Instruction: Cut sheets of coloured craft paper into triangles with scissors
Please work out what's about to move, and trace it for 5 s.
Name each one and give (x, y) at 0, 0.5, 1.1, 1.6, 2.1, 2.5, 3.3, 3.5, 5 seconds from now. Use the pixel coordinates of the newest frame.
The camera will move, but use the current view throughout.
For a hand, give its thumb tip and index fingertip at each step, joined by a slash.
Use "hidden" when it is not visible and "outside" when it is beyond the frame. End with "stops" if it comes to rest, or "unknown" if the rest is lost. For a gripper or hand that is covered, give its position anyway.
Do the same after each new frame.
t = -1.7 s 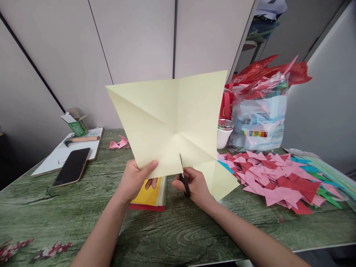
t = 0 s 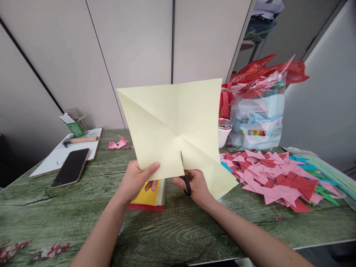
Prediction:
creased pale yellow paper sheet: (175, 131) (175, 131) (174, 131) (177, 134) (177, 134) (177, 134) (177, 134) (177, 134) (166, 134)
black-handled scissors: (185, 178) (185, 178) (185, 177) (187, 177) (187, 177) (187, 177) (187, 176) (187, 176) (176, 184)
left hand: (161, 165)/(158, 177) (160, 165)/(158, 176) (161, 166)/(158, 177) (162, 168)/(162, 177) (163, 167)/(163, 176) (163, 168)/(163, 177) (163, 168)/(163, 177) (164, 168)/(163, 178) (141, 152)/(143, 142)
right hand: (172, 181)/(175, 180) (172, 180)/(178, 182) (171, 181)/(177, 181) (172, 181)/(173, 171) (172, 181)/(174, 170) (173, 181)/(175, 172) (175, 179)/(180, 179) (176, 178)/(180, 181) (169, 191)/(165, 184)

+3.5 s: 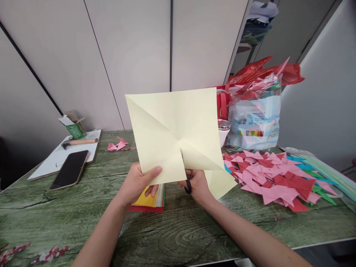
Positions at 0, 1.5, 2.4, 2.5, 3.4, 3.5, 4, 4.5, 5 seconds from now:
creased pale yellow paper sheet: (175, 135) (165, 136) (164, 135) (169, 138) (171, 147) stops
black-handled scissors: (186, 177) (175, 185) (182, 179) (183, 178) stops
left hand: (163, 169)/(162, 179) (140, 153)/(142, 143) (141, 153)/(141, 144) (146, 156)/(146, 146) (153, 165)/(158, 156) (155, 165)/(159, 156) (156, 167)/(158, 159) stops
right hand: (175, 179)/(180, 182) (168, 192)/(164, 185) (175, 188)/(166, 164) (174, 185)/(167, 160) (179, 202)/(169, 170) (177, 196)/(169, 173) (173, 192)/(169, 175) (171, 190)/(168, 172) (170, 189)/(168, 174)

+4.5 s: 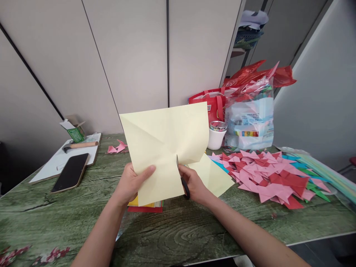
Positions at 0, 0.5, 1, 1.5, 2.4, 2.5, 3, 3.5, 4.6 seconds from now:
right hand: (169, 190)/(166, 172) (168, 189)/(166, 174) (167, 188)/(167, 175) (168, 187)/(167, 173) (168, 185)/(167, 175) (168, 185)/(167, 175) (169, 184)/(169, 174) stops

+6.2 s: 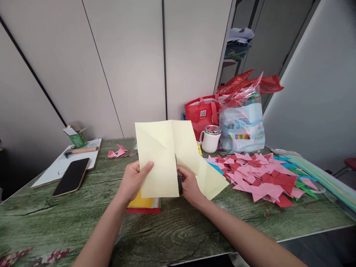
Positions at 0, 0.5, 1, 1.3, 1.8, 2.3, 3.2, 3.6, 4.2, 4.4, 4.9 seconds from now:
creased pale yellow paper sheet: (168, 154) (168, 158) (168, 159) (168, 159) (168, 158) (165, 160) (159, 168) stops
black-handled scissors: (179, 179) (180, 181) (180, 181) (180, 181) (180, 181) (176, 181) (176, 181) (174, 185) stops
left hand: (154, 164)/(156, 165) (155, 168)/(156, 170) (156, 168)/(156, 169) (156, 168)/(156, 169) (155, 168)/(156, 164) (141, 157)/(127, 143) (163, 150)/(162, 146) (161, 151)/(157, 151) stops
right hand: (167, 180)/(167, 171) (167, 181)/(166, 169) (168, 180)/(166, 172) (168, 180)/(166, 171) (168, 181)/(166, 172) (166, 184)/(165, 178) (162, 192)/(161, 181) (162, 194)/(159, 183) (162, 195)/(159, 185) stops

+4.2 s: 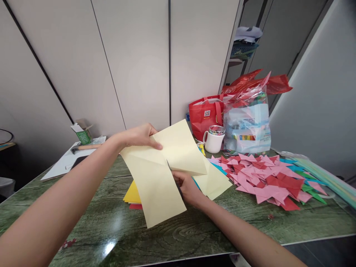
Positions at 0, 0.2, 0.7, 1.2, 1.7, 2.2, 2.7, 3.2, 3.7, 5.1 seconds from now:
creased pale yellow paper sheet: (161, 163) (161, 163) (161, 163) (160, 164) (161, 163) (161, 164) (162, 168) (162, 167) (162, 166) (163, 172)
left hand: (163, 150)/(159, 149) (163, 150)/(160, 148) (163, 150)/(158, 148) (163, 150)/(158, 148) (164, 150)/(159, 149) (165, 151)/(159, 149) (167, 153)/(160, 151) (167, 153)/(160, 151) (167, 153)/(160, 150) (174, 148)/(159, 151)

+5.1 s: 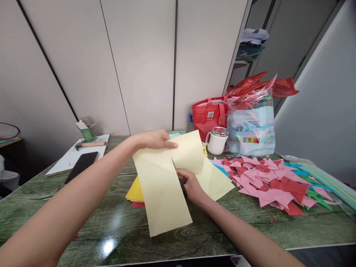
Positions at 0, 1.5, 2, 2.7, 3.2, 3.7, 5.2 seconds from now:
creased pale yellow paper sheet: (166, 171) (168, 172) (168, 173) (167, 173) (167, 173) (166, 169) (166, 151)
black-handled scissors: (182, 183) hidden hidden hidden hidden (182, 178) (175, 186)
left hand: (179, 148)/(164, 150) (184, 145)/(168, 156) (184, 146)/(167, 154) (184, 147)/(166, 153) (184, 146)/(165, 151) (176, 143)/(166, 151) (162, 152)/(166, 147)
right hand: (168, 186)/(167, 179) (167, 187)/(167, 178) (168, 187)/(166, 178) (168, 187)/(166, 178) (168, 185)/(167, 180) (169, 186)/(167, 177) (166, 195)/(168, 181)

